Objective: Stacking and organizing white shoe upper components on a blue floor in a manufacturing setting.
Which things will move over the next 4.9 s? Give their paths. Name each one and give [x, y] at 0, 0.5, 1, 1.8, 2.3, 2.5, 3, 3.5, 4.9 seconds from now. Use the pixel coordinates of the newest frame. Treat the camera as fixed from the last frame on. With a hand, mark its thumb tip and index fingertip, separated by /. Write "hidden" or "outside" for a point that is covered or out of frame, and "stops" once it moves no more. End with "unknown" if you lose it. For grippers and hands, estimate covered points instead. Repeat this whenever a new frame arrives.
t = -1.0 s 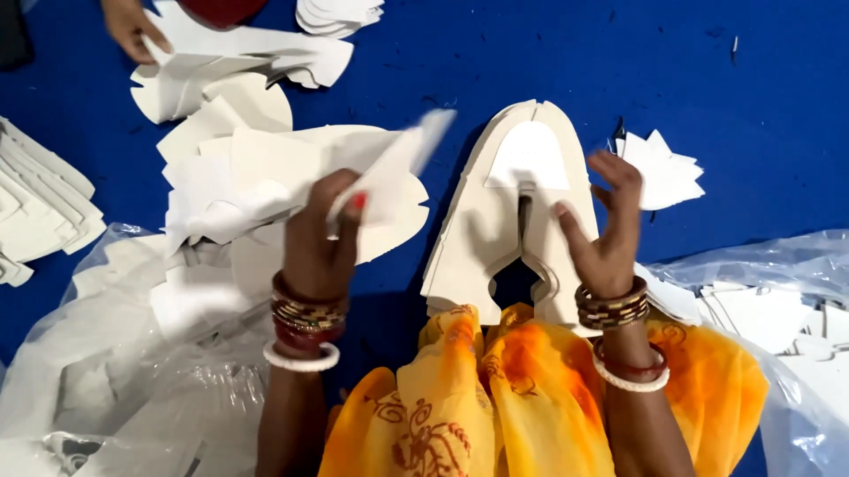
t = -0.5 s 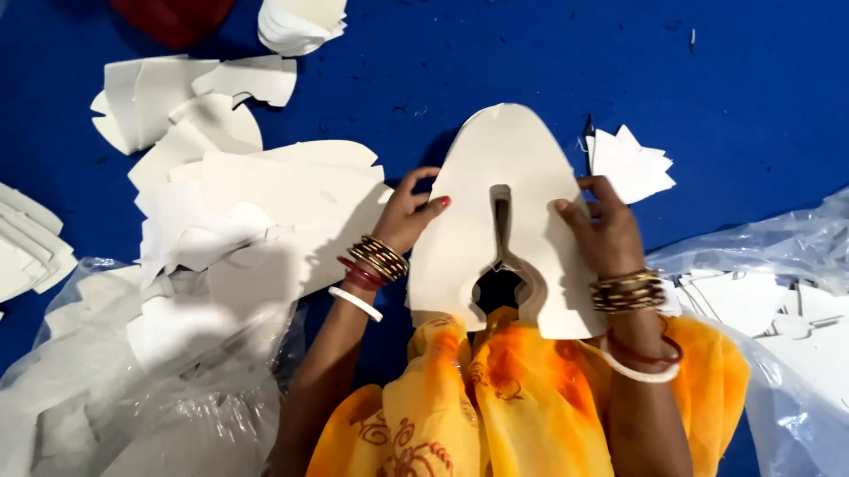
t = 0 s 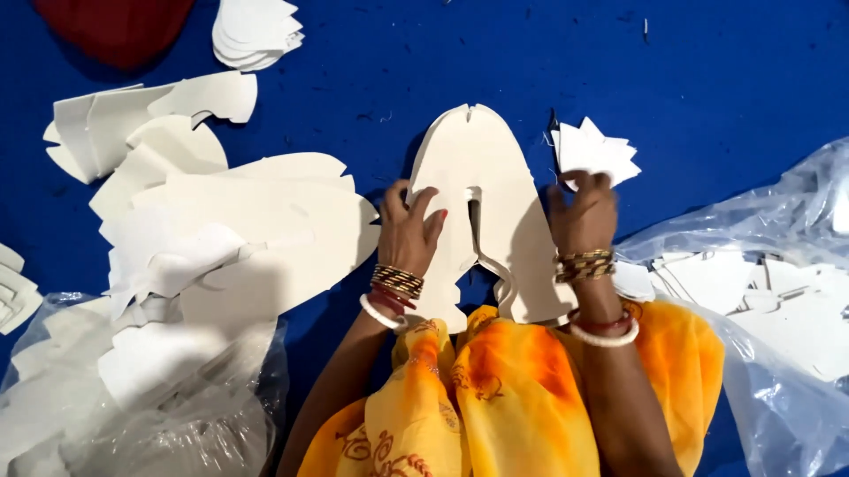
small white toe cap piece: [593, 152] [590, 154] [607, 152] [460, 165] [460, 169] [459, 168] [460, 171] [459, 173] [455, 195]
left hand: [440, 210]/[431, 191] [429, 222]/[424, 195] [571, 229]/[578, 191] [458, 180]/[463, 167] [452, 183]/[442, 174] [453, 186]/[442, 176] [456, 189]/[439, 175] [458, 190]/[436, 171] [385, 254]/[344, 193]
right hand: [550, 192]/[566, 178] [583, 169]/[587, 171] [629, 168]/[635, 167] [512, 177]/[518, 148] [501, 172]/[506, 161] [500, 172]/[506, 162] [501, 175]/[507, 164] [500, 174]/[508, 164] [450, 176]/[458, 130]

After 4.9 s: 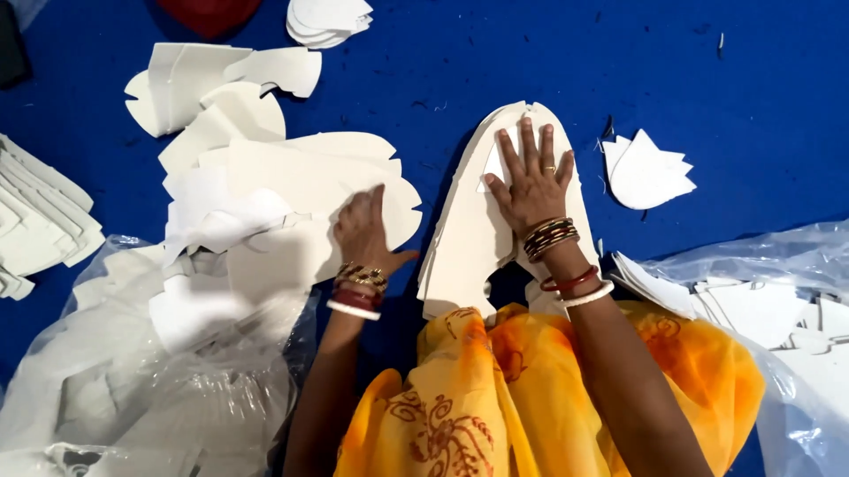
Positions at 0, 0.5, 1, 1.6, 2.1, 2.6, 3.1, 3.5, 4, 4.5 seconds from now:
cream U-shaped shoe upper: [312, 192] [360, 178] [549, 161] [527, 160] [519, 181] stops
small white toe cap piece: [646, 172] [646, 172] [646, 172] [646, 172] [646, 172] [651, 173] [663, 175] [523, 156] stops
left hand: [417, 243]/[385, 180] [345, 215]/[353, 197] [453, 228]/[430, 155] [470, 214]/[472, 201] [474, 222]/[438, 177] [452, 205]/[435, 166] [487, 203]/[482, 159] [489, 173]/[493, 163] [498, 170]/[489, 151] [498, 171]/[486, 152]
right hand: [491, 173]/[504, 129] [419, 287]/[434, 216] [567, 231]/[568, 184] [573, 203]/[586, 173] [611, 191]/[627, 175] [668, 176]/[670, 174] [692, 185]/[700, 162] [540, 178]/[547, 164] [538, 170]/[550, 162] [537, 171]/[547, 162]

